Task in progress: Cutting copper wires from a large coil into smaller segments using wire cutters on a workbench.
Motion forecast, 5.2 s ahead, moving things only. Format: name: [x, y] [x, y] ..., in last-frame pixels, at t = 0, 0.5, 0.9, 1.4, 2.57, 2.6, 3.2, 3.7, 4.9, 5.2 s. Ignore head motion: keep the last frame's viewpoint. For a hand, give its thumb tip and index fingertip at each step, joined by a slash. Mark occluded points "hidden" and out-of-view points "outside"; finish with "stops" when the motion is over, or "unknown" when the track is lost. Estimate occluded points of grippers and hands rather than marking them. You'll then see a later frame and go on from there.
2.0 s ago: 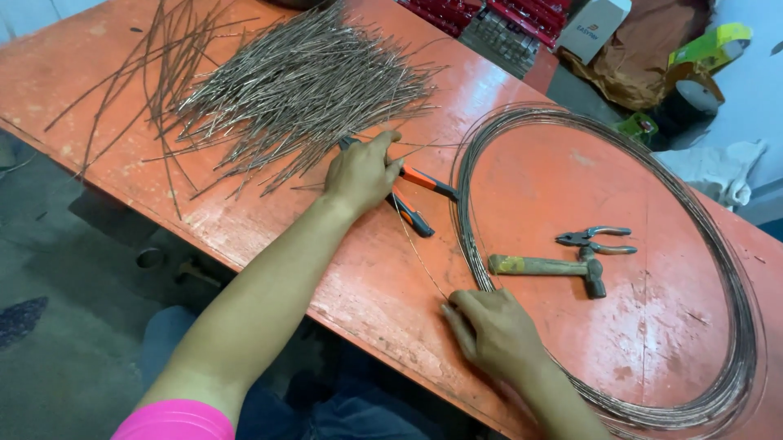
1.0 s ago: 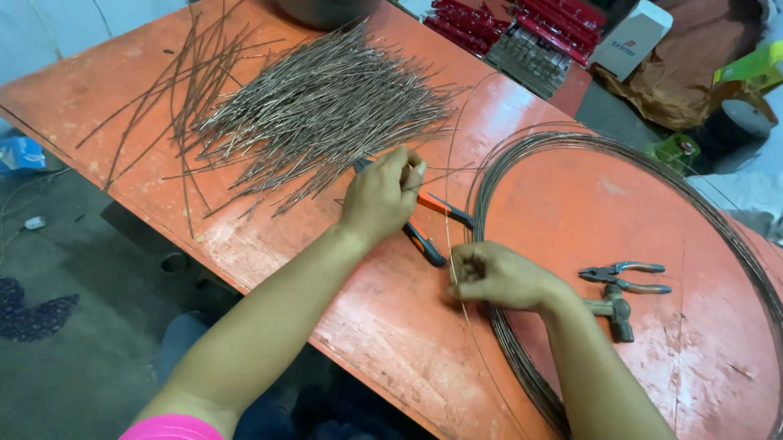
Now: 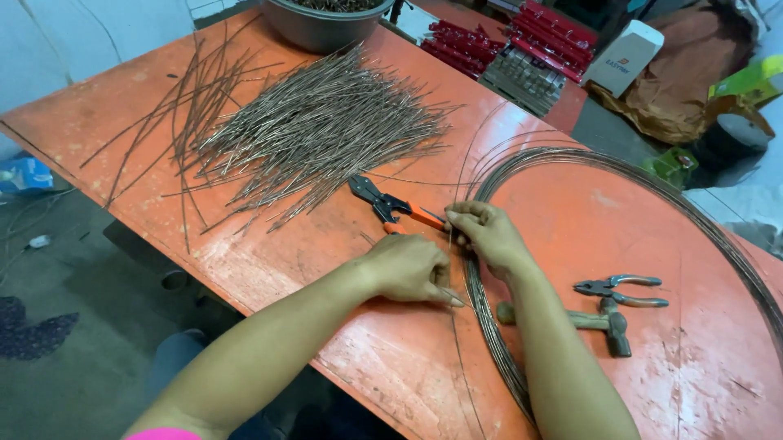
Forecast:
long copper wire strand: [450, 251] [398, 260] [419, 255] [435, 256] [426, 252] [423, 258] [408, 249] [434, 240] [387, 242] [397, 234]
short copper wire pieces: [424, 212] [416, 202] [433, 226] [423, 192] hidden hidden [427, 210] [442, 238] [402, 156] [406, 160]
left hand: [455, 302]/[434, 290] [407, 207]/[398, 184] [427, 239]/[417, 235] [415, 200]/[413, 198] [423, 215]/[417, 217] [417, 203]/[414, 205] [423, 226]/[415, 232] [432, 250]/[425, 252] [402, 164]/[412, 172] [406, 170]/[414, 173]
right hand: [450, 215]/[448, 211] [411, 352]/[421, 332] [455, 208]/[444, 202] [427, 288]/[429, 272] [428, 244]/[421, 242] [426, 252]/[417, 250] [423, 257]/[411, 253] [459, 195]/[452, 188] [364, 315]/[366, 321] [392, 310]/[393, 308]

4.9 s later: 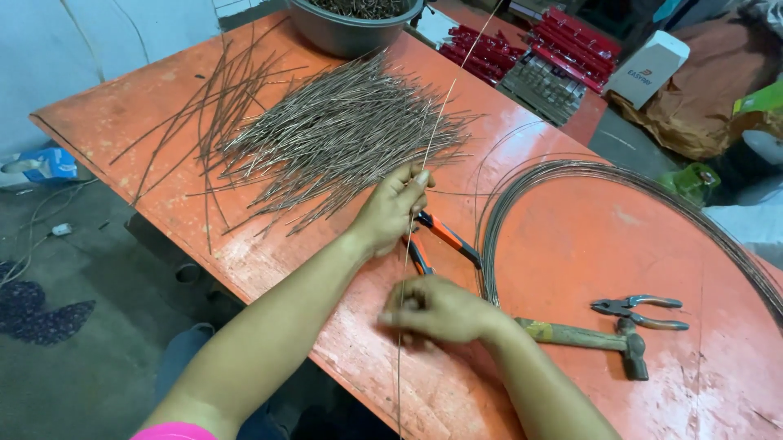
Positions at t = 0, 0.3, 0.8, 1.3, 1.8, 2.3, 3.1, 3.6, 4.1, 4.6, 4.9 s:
orange and black wire cutters: [426, 227] [426, 227] [426, 227] [426, 227] [426, 227] [416, 214] [480, 157] [517, 163] [440, 255] [433, 256] [430, 254]
long copper wire strand: [406, 251] [416, 243] [413, 246] [400, 249] [395, 252] [390, 245] [386, 242] [385, 246] [381, 248] stops
short copper wire pieces: [425, 165] [428, 169] [423, 174] [409, 180] [407, 174] [403, 164] [395, 157] stops
left hand: [425, 173]/[434, 181] [428, 179]/[436, 183] [421, 175]/[425, 170] [407, 167]/[431, 172] [403, 169]/[421, 171] [398, 161]/[418, 163] [391, 153]/[408, 156] [393, 159]/[406, 161] [389, 161]/[404, 162] [385, 158]/[399, 159] [386, 156]/[399, 158]
right hand: [381, 322]/[382, 328] [408, 319]/[409, 316] [401, 288]/[413, 297] [386, 319]/[407, 327] [398, 277]/[415, 285] [436, 242]/[445, 229] [479, 183]/[481, 187] [495, 196]/[485, 177] [466, 273]/[453, 251] [459, 272]/[447, 253] [460, 270]/[450, 249]

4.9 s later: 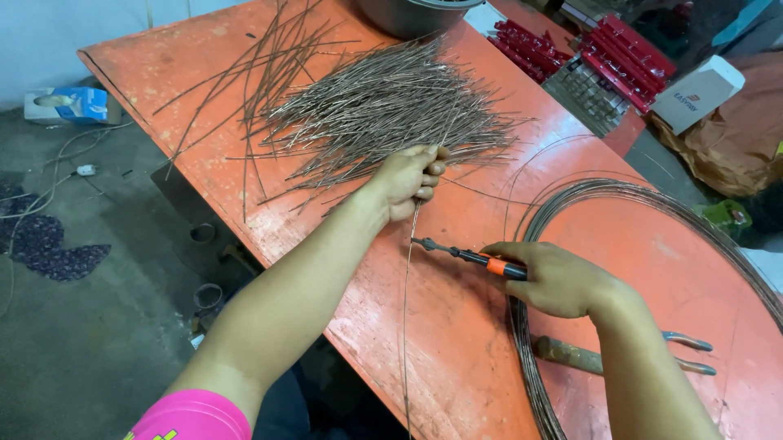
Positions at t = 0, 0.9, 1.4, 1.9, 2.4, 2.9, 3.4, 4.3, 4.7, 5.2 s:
orange and black wire cutters: [477, 258] [481, 247] [535, 189] [526, 194] [514, 194] [512, 203] [506, 220] [466, 240] [463, 240] [456, 236]
long copper wire strand: [410, 242] [423, 242] [452, 231] [413, 255] [402, 264] [399, 273] [404, 236] [395, 233] stops
short copper wire pieces: [436, 152] [403, 140] [444, 205] [442, 207] [432, 203] [428, 213] [428, 146] [427, 138] stops
left hand: [433, 147]/[445, 151] [400, 125]/[421, 127] [454, 187]/[470, 199] [442, 199]/[456, 210] [430, 202]/[444, 213] [428, 208]/[441, 221] [426, 141]/[441, 153] [425, 133]/[436, 140] [427, 134]/[439, 140] [428, 131]/[442, 138]
right hand: [497, 277]/[486, 253] [504, 274]/[490, 247] [528, 225]/[535, 210] [514, 227]/[524, 222] [506, 226]/[512, 218] [499, 234]/[516, 233] [501, 240]/[506, 244] [478, 261]/[471, 244] [478, 260]/[470, 245] [466, 259]/[464, 246]

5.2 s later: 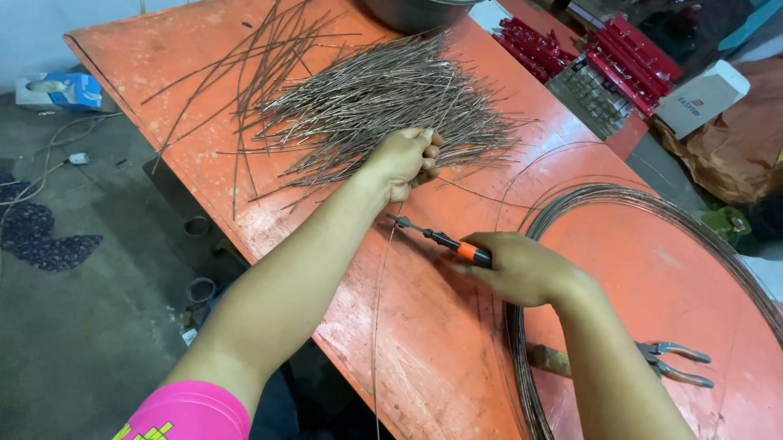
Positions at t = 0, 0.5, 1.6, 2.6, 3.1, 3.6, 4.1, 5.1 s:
orange and black wire cutters: [450, 243] [480, 242] [496, 209] [469, 266] [469, 269] [505, 238] [516, 215] [503, 226]
long copper wire strand: [391, 235] [418, 231] [387, 287] [396, 246] [405, 248] [451, 227] [465, 243] [417, 308]
short copper wire pieces: [427, 137] [395, 125] [414, 225] [420, 140] [435, 143] [403, 182] [446, 246] [426, 250]
left hand: [426, 131]/[440, 139] [392, 115]/[411, 119] [413, 221]/[430, 230] [415, 133]/[432, 143] [434, 135]/[449, 146] [406, 165]/[423, 170] [448, 231]/[465, 235] [425, 246]/[440, 255]
right hand: [460, 268]/[459, 252] [490, 281]/[488, 251] [486, 246]/[501, 247] [477, 299]/[473, 266] [478, 299]/[473, 266] [509, 276]/[508, 256] [524, 246]/[527, 241] [501, 263]/[517, 266]

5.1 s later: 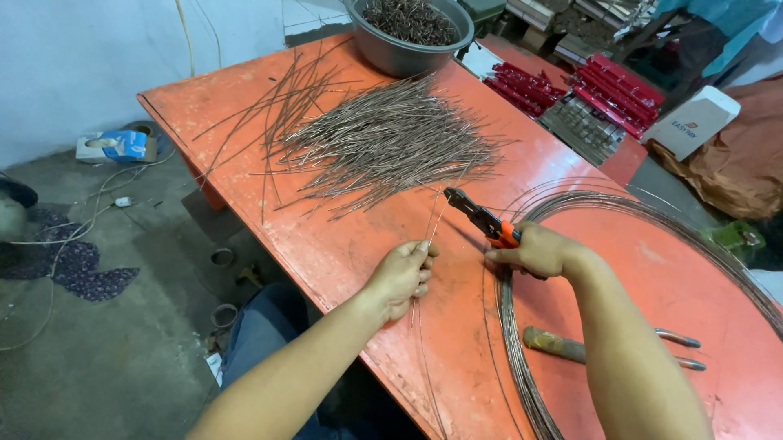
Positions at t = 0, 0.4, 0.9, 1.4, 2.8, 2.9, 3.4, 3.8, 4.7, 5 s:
orange and black wire cutters: [489, 224] [496, 242] [479, 258] [474, 262] [525, 219] [521, 221] [512, 239] [514, 243] [532, 293] [518, 300]
long copper wire strand: [420, 299] [419, 285] [405, 254] [417, 257] [486, 249] [484, 252] [471, 274] [470, 320] [513, 365] [486, 337]
short copper wire pieces: [425, 248] [413, 215] [406, 171] [422, 171] [467, 252] [468, 255] [466, 274] [465, 274] [497, 301] [467, 260]
left hand: [423, 245]/[437, 252] [410, 211]/[421, 214] [403, 165]/[415, 170] [420, 166]/[432, 172] [466, 241]/[482, 243] [466, 245]/[482, 247] [464, 266]/[481, 273] [461, 269]/[477, 277] [493, 301]/[510, 306] [465, 258]/[481, 261]
right hand: [490, 256]/[506, 259] [489, 268]/[508, 277] [492, 284]/[486, 262] [487, 284]/[480, 267] [535, 246]/[536, 239] [530, 250]/[535, 247] [513, 272]/[526, 270] [513, 281]/[532, 283] [546, 323]/[561, 309] [511, 319]/[533, 290]

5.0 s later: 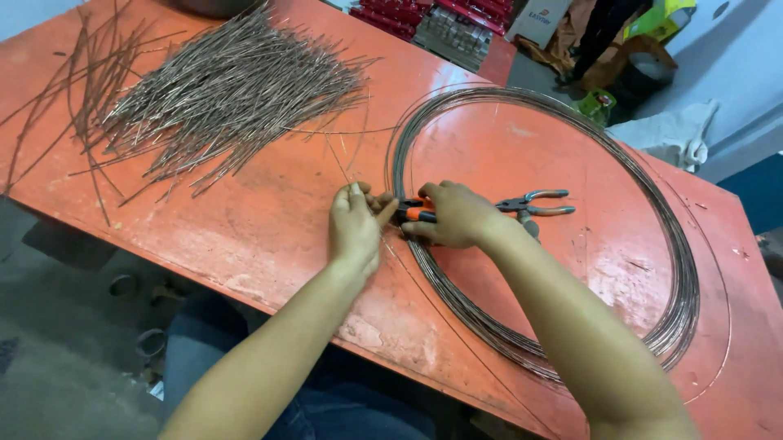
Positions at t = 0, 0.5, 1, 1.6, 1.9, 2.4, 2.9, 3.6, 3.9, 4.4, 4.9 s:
long copper wire strand: [394, 254] [402, 266] [478, 283] [466, 263] [312, 265] [404, 243] [323, 256] [315, 226] [306, 210] [307, 225] [307, 216]
short copper wire pieces: [354, 189] [364, 192] [407, 227] [363, 163] [223, 122] [307, 173] [281, 139] [307, 125] [295, 117] [288, 119] [286, 117]
left hand: [351, 188]/[368, 187] [360, 190]/[375, 190] [412, 218]/[424, 223] [360, 158]/[375, 164] [223, 124]/[239, 121] [310, 171]/[322, 173] [281, 136]/[297, 143] [305, 118]/[323, 119] [294, 110]/[312, 106] [284, 115]/[302, 112] [283, 114]/[300, 115]
right hand: [407, 229]/[422, 196] [421, 291]/[414, 289] [516, 314]/[502, 310] [530, 320]/[522, 336] [419, 356]/[440, 376] [506, 307]/[510, 319] [413, 340]/[433, 365] [337, 303]/[355, 308] [331, 306]/[359, 303] [332, 305]/[362, 305] [394, 247]/[412, 231]

